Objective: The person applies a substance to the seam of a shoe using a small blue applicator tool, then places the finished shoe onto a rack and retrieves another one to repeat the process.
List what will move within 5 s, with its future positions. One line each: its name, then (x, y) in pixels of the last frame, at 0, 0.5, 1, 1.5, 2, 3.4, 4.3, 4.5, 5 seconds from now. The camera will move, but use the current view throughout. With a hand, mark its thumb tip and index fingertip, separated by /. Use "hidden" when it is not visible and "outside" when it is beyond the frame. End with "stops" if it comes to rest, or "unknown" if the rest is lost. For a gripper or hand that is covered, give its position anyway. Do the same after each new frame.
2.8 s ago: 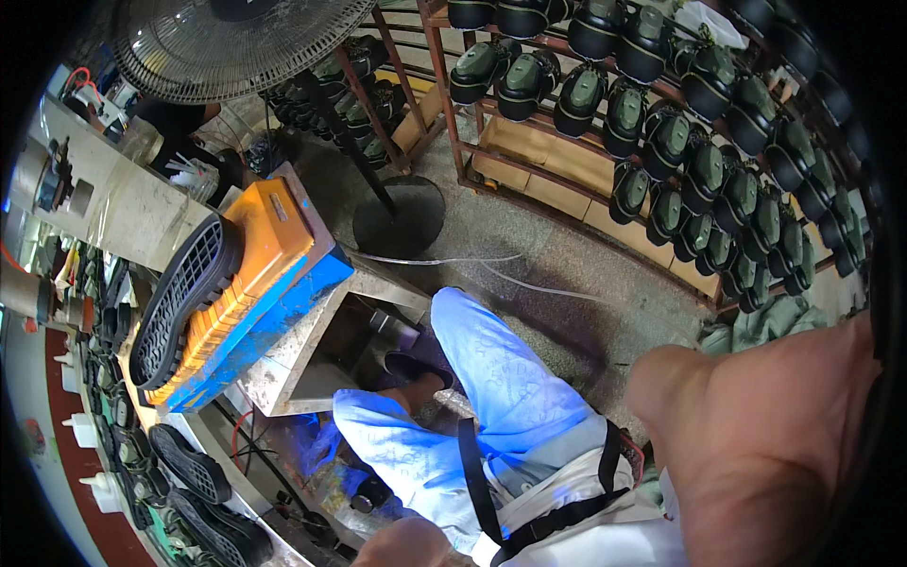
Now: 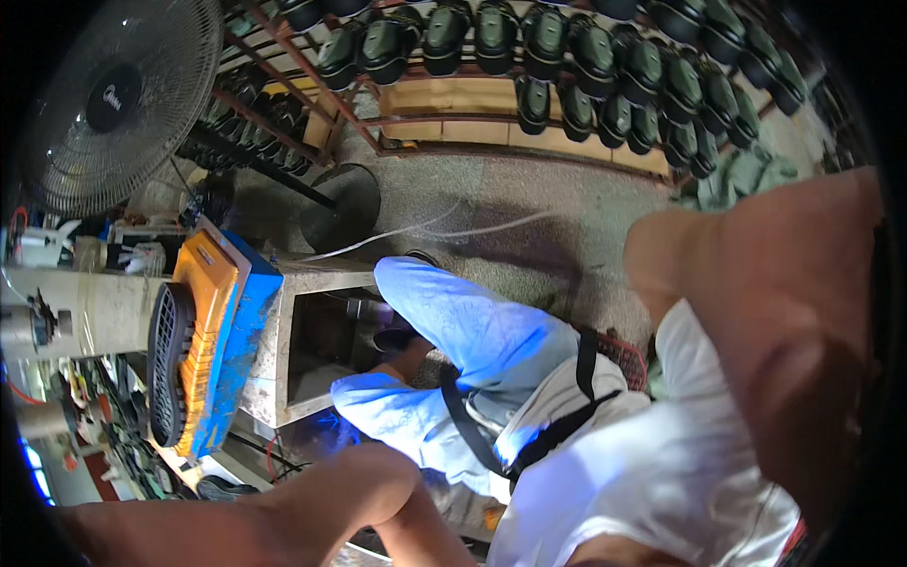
black shoe on green last: hidden hidden hidden (825, 159) (462, 272) (145, 355) (150, 362) (147, 348) (147, 360)
blue applicator pen with tube: hidden hidden hidden hidden (531, 126) (170, 257) hidden hidden (170, 256)
black rubber sole: (169, 363) (169, 363) (169, 363) (169, 363) (169, 363) (182, 366) (182, 376) (180, 365) (175, 374)

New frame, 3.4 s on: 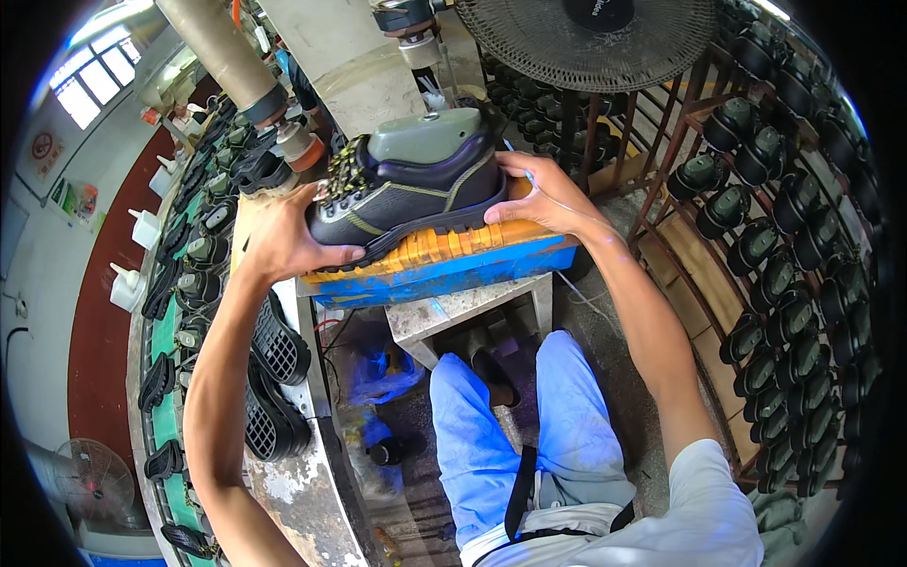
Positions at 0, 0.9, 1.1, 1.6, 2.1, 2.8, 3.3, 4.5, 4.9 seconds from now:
black shoe on green last: (408, 181) (400, 189) (413, 179) (402, 185) (403, 191) (434, 250) (455, 183) (384, 230) (392, 211)
blue applicator pen with tube: (519, 162) hidden hidden (521, 161) (524, 166) (594, 342) (518, 280) (392, 276) (465, 227)
orange and blue turntable block: (446, 258) (446, 258) (446, 258) (446, 258) (446, 258) (459, 289) (456, 253) (425, 266) (425, 252)
black rubber sole: (425, 231) (407, 232) (417, 224) (407, 226) (409, 231) (443, 298) (464, 228) (398, 249) (403, 233)
left hand: (356, 254)/(324, 182) (317, 253)/(306, 193) (337, 212)/(320, 187) (314, 239)/(301, 192) (316, 245)/(302, 197) (500, 363)/(491, 340) (622, 286)/(617, 246) (339, 313)/(304, 298) (377, 291)/(293, 276)
right hand: (488, 219)/(480, 164) (494, 213)/(487, 160) (493, 210)/(488, 159) (485, 198)/(481, 156) (486, 197)/(482, 165) (604, 355)/(574, 328) (535, 302)/(517, 279) (411, 292)/(397, 278) (482, 246)/(466, 233)

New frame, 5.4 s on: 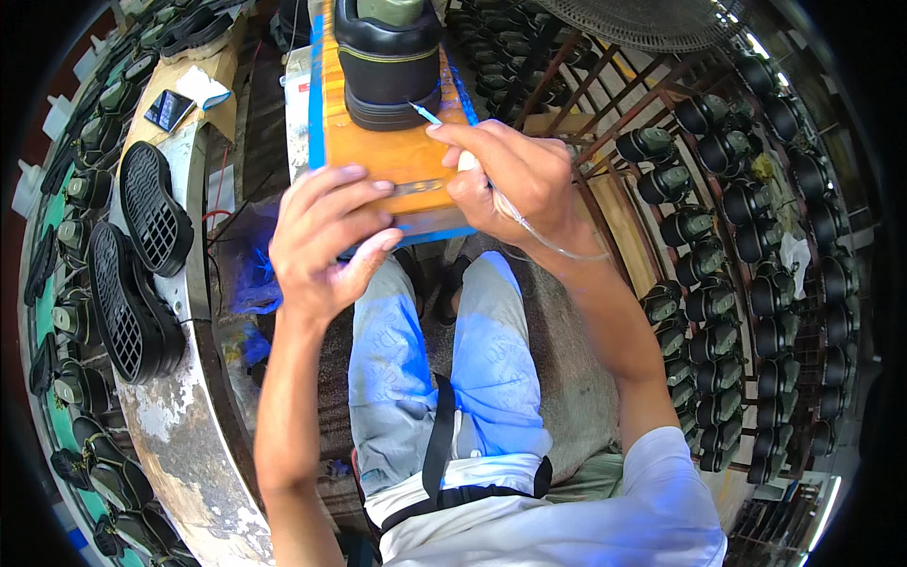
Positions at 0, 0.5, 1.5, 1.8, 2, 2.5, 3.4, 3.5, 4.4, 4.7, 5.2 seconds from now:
black shoe on green last: (388, 50) (390, 31) (365, 38) (356, 41) (357, 29) outside (827, 482) (823, 461) (815, 462) (815, 462) hidden
black shoe on green last: hidden hidden hidden hidden hidden (775, 476) (775, 476) (775, 476) (758, 484) (665, 484) (538, 308)
blue applicator pen with tube: (445, 133) (369, 84) (435, 79) (451, 78) (480, 54) (531, 38) (813, 471) (812, 485) hidden hidden (681, 296)
orange and blue turntable block: (394, 142) (377, 125) (364, 117) (377, 124) stops
black rubber sole: (391, 111) (395, 70) (378, 83) (419, 94) (407, 76) (492, 64) hidden hidden hidden hidden (421, 38)
left hand: (372, 217)/(361, 197) (209, 156)/(223, 138) (218, 154)/(217, 133) (323, 215)/(321, 187) (340, 73)/outside (449, 32)/outside (860, 322)/(867, 340) (846, 293)/(851, 304) (736, 328)/(736, 326) (642, 323)/(653, 319) (470, 326)/(508, 204)
right hand: (466, 159)/(439, 129) (385, 105)/(368, 83) (567, 139)/(544, 96) (384, 138)/(426, 85) (386, 110)/(448, 60) (445, 106)/(502, 29) (821, 474)/(809, 497) (820, 453)/(810, 475) (735, 477)/(724, 496) (641, 507)/(634, 509) (600, 384)/(645, 309)

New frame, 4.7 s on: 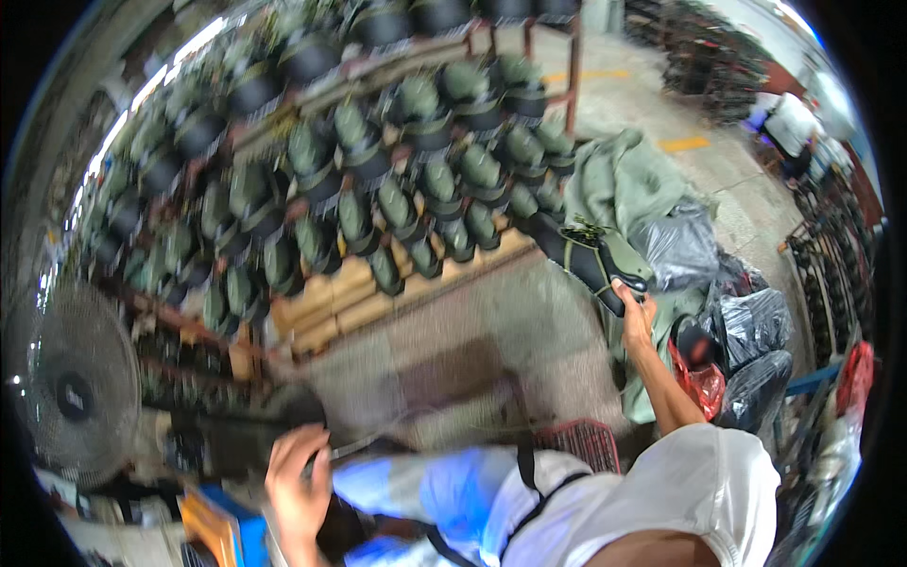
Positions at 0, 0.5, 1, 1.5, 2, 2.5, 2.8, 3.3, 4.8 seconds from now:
black shoe on green last: (584, 258) (334, 525) outside (192, 553) (198, 562) (199, 562) (201, 566) (204, 565) (206, 560)
blue applicator pen with tube: hidden (279, 464) (181, 509) hidden hidden hidden hidden hidden outside
orange and blue turntable block: (224, 527) (224, 527) (224, 527) (224, 527) (224, 527) (224, 527) (224, 527) (224, 527) outside
left hand: (327, 455)/(324, 438) outside/(264, 565) outside outside outside outside outside outside (283, 525)/(255, 523)
right hand: (614, 283)/(619, 280) (364, 530)/(295, 505) (217, 555)/(182, 527) (215, 547)/(186, 528) (211, 540)/(180, 522) (209, 541)/(178, 522) (199, 546)/(175, 524) (199, 544)/(183, 527) (244, 566)/outside

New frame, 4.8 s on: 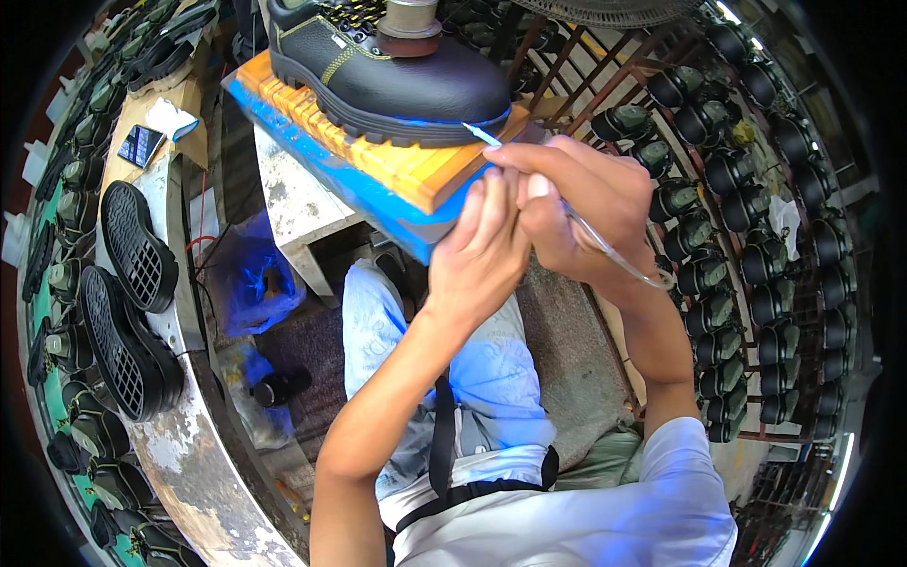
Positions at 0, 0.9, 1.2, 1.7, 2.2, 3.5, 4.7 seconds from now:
black shoe on green last: (390, 68) (314, 63) (326, 48) (324, 73) (350, 54) (345, 40) (750, 468)
blue applicator pen with tube: (510, 153) (353, 94) (445, 94) (352, 141) (361, 87) (458, 56) hidden
orange and blue turntable block: (371, 159) (345, 142) (338, 134) (325, 178) (358, 141) (358, 124) (358, 124)
black rubber sole: (376, 125) (315, 102) (325, 88) (325, 131) (354, 89) (336, 101) hidden
left hand: (517, 230)/(520, 186) (264, 170)/(176, 155) (243, 150)/(176, 122) (247, 232)/(251, 217) (199, 173)/(202, 160) (310, 86)/(253, 25) (823, 397)/(845, 407)
right hand: (528, 188)/(507, 156) (381, 122)/(360, 101) (466, 123)/(448, 102) (381, 169)/(362, 147) (378, 106)/(360, 87) (365, 124)/(427, 65) (709, 498)/(705, 496)

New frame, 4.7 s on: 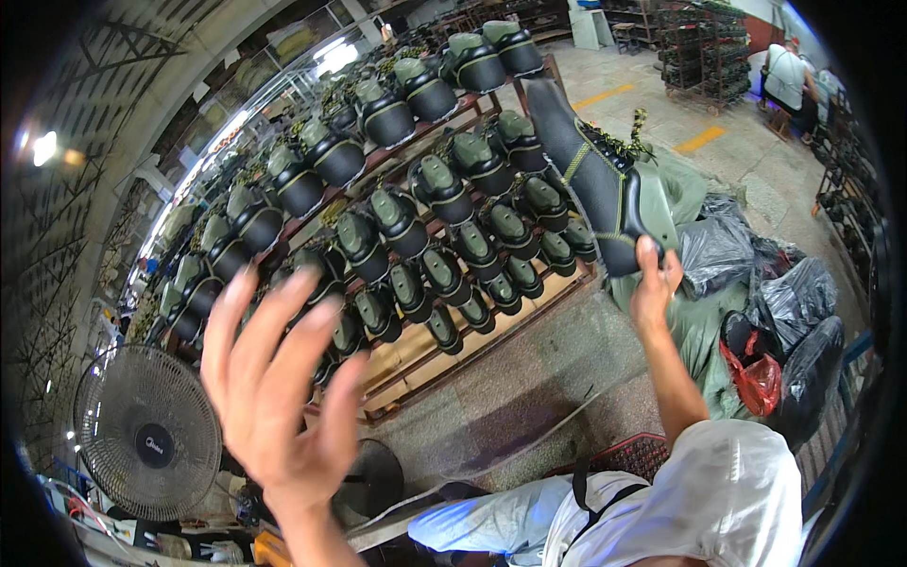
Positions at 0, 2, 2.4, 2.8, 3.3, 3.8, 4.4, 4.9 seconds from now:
black shoe on green last: (520, 140) outside outside outside outside outside outside outside
blue applicator pen with tube: hidden (242, 559) (247, 540) hidden hidden hidden (244, 544) (289, 546)
orange and blue turntable block: (272, 550) (272, 550) (272, 550) (272, 550) (272, 550) (272, 550) (272, 550) outside
left hand: (346, 357)/(324, 310) outside outside outside outside outside outside outside
right hand: (642, 241)/(644, 237) outside outside/(251, 553) outside/(253, 557) outside/(251, 554) outside/(247, 556) outside/(251, 558) (295, 551)/(280, 550)

